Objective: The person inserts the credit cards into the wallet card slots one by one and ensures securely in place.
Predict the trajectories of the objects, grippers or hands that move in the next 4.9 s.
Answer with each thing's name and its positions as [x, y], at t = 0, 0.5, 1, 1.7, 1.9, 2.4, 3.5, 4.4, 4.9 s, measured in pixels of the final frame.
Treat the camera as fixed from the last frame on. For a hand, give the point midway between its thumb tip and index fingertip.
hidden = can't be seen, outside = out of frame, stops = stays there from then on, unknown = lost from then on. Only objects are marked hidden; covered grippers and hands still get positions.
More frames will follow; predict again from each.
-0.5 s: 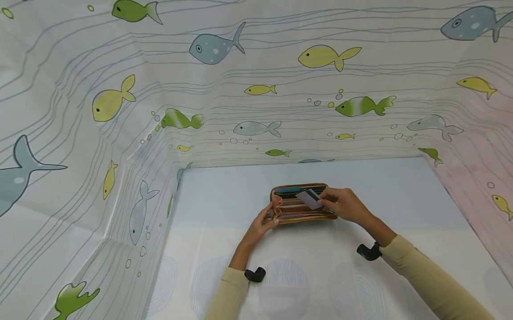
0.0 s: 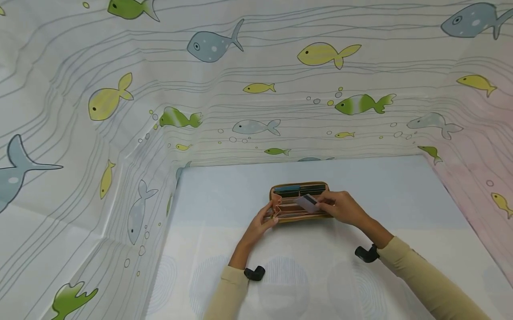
gray credit card with dark stripe: [307, 203] [307, 205] [308, 205] [311, 209] [312, 211] [314, 214] stops
right hand: [313, 207] [314, 209] [314, 209] [316, 213] [317, 215] [321, 215] [325, 219] stops

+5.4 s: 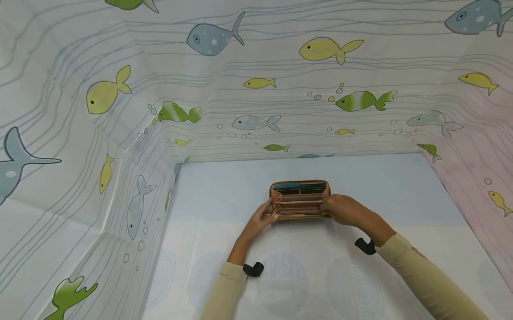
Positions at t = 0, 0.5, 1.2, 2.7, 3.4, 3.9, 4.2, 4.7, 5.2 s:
right hand: [319, 216] [318, 216] [317, 215] [317, 214] [317, 215] [327, 210] [349, 211] [374, 212] [379, 214]

